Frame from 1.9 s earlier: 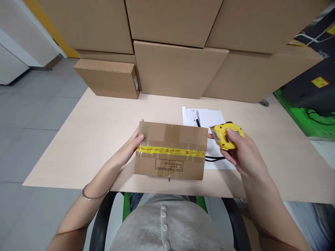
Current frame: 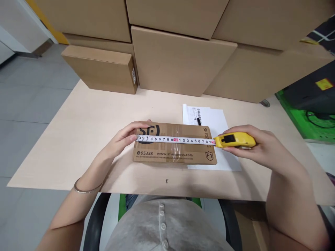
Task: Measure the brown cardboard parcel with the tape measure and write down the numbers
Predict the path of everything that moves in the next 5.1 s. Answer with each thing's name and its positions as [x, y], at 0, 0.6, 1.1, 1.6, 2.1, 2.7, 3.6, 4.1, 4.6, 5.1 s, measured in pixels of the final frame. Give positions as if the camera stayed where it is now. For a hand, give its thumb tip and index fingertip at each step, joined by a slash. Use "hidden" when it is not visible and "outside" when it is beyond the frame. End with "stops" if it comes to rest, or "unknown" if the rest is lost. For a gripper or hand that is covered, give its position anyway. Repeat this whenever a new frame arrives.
small brown SF Express parcel with yellow tape: [175, 144] [175, 144] [165, 150] [171, 144] [173, 145] [173, 145] [173, 145] [173, 145] [174, 142] [173, 151]
yellow tape measure: [236, 141] [227, 144] [167, 148] [207, 115] [178, 108] [188, 114] [207, 115] [171, 115] [194, 107] [215, 134]
left hand: [135, 136]/[146, 127] [133, 137]/[144, 127] [134, 176]/[142, 144] [160, 182]/[167, 172] [140, 105]/[159, 109] [156, 118]/[161, 112] [156, 117]/[160, 112] [149, 117]/[159, 107] [161, 188]/[165, 171] [139, 138]/[147, 126]
right hand: [225, 148]/[224, 136] [214, 152]/[212, 138] [160, 157]/[158, 143] [196, 117]/[204, 110] [165, 120]/[169, 102] [179, 123]/[178, 112] [197, 124]/[197, 114] [162, 124]/[167, 113] [198, 95]/[194, 107] [208, 128]/[212, 134]

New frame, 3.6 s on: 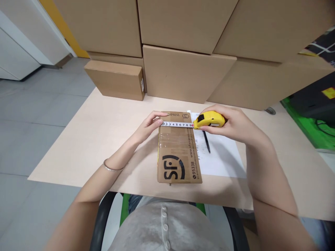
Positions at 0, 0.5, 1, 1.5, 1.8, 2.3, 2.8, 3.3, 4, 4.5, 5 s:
small brown SF Express parcel with yellow tape: [178, 146] [178, 146] [179, 145] [177, 154] [173, 151] stops
yellow tape measure: [209, 120] [176, 119] [198, 113] [219, 139] [205, 144] [175, 151] stops
black pen: [206, 141] [206, 141] [206, 141] [206, 141] [206, 141] [206, 141] [207, 138] [235, 142] [232, 144] stops
left hand: [163, 121]/[166, 117] [156, 121]/[165, 112] [166, 187]/[170, 170] [147, 139]/[154, 129] [149, 136]/[154, 130] [147, 136]/[150, 128] stops
right hand: [200, 128]/[201, 119] [168, 127]/[173, 117] [201, 102]/[198, 113] [211, 132]/[215, 138] [196, 140]/[201, 140] [178, 138]/[184, 137] [206, 143]/[215, 152] [205, 144]/[213, 146] stops

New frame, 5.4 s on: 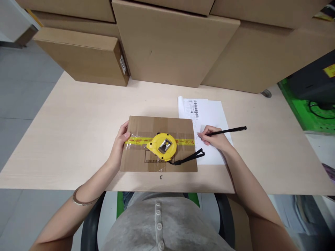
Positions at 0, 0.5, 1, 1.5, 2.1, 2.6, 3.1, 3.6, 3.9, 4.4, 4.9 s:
black pen: [224, 131] [224, 131] [225, 131] [225, 131] [224, 130] [224, 131] [225, 131] [224, 130] [225, 129] [204, 125] [199, 125]
left hand: [129, 131]/[134, 122] [129, 131]/[134, 122] [130, 131]/[134, 122] [129, 131]/[133, 120] [129, 131]/[133, 121] [129, 130]/[134, 122] [130, 130]/[134, 121] [129, 130]/[134, 122] [130, 130]/[133, 121] [132, 131]/[131, 113] [119, 124]/[140, 121]
right hand: [196, 134]/[206, 137] [196, 135]/[206, 137] [196, 135]/[206, 137] [196, 134]/[206, 137] [196, 135]/[206, 137] [196, 135]/[206, 137] [196, 135]/[207, 138] [196, 135]/[207, 138] [197, 132]/[207, 137] [204, 130]/[207, 139] [157, 154]/[163, 139]

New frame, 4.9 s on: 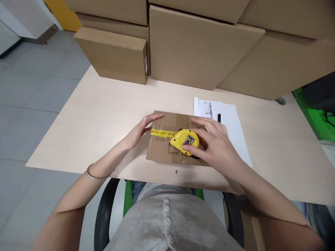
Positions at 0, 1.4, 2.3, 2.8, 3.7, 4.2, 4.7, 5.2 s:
small brown SF Express parcel with yellow tape: [180, 139] [180, 139] [180, 139] [180, 139] [194, 140] stops
yellow tape measure: [185, 142] [233, 138] [179, 127] [240, 107] [277, 143] [171, 129] [263, 147] [264, 148]
left hand: [145, 117]/[162, 116] [154, 129]/[161, 119] [151, 129]/[160, 118] [151, 124]/[158, 114] [153, 158]/[166, 121] [149, 118]/[168, 118] [157, 127]/[167, 120] [156, 127]/[165, 120]
right hand: [181, 146]/[185, 133] [230, 145]/[227, 131] [177, 135]/[175, 126] [235, 103]/[223, 107] [251, 146]/[277, 127] [165, 134]/[153, 123] [255, 153]/[258, 140] [255, 155]/[259, 141]

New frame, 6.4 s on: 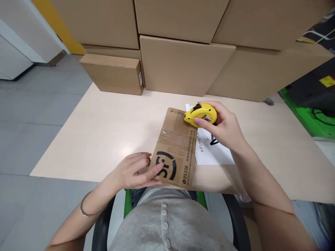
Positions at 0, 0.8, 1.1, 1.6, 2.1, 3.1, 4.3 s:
small brown SF Express parcel with yellow tape: [174, 147] [179, 147] [179, 147] [179, 147] [179, 147] [174, 144] [172, 138]
yellow tape measure: [201, 115] [174, 112] [199, 113] [215, 117] [211, 119] [226, 116] [177, 140]
left hand: [159, 182]/[166, 170] [158, 111]/[171, 112] [169, 114]/[172, 114] [170, 115]/[172, 113] [169, 115]/[173, 113] [138, 147]/[138, 130] [147, 126]/[149, 120]
right hand: [193, 120]/[196, 106] [170, 119]/[167, 105] [193, 122]/[191, 106] [209, 125]/[208, 109] [204, 126]/[204, 109] [224, 109]/[217, 115] [216, 127]/[218, 138]

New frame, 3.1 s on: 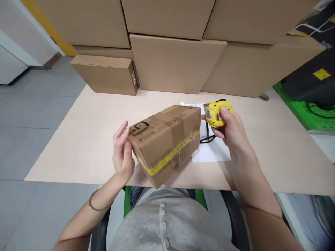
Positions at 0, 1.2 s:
yellow tape measure: [218, 113] [171, 139]
left hand: [129, 148]/[129, 131] [141, 126]/[143, 120]
right hand: [214, 106]/[209, 112] [210, 124]/[213, 135]

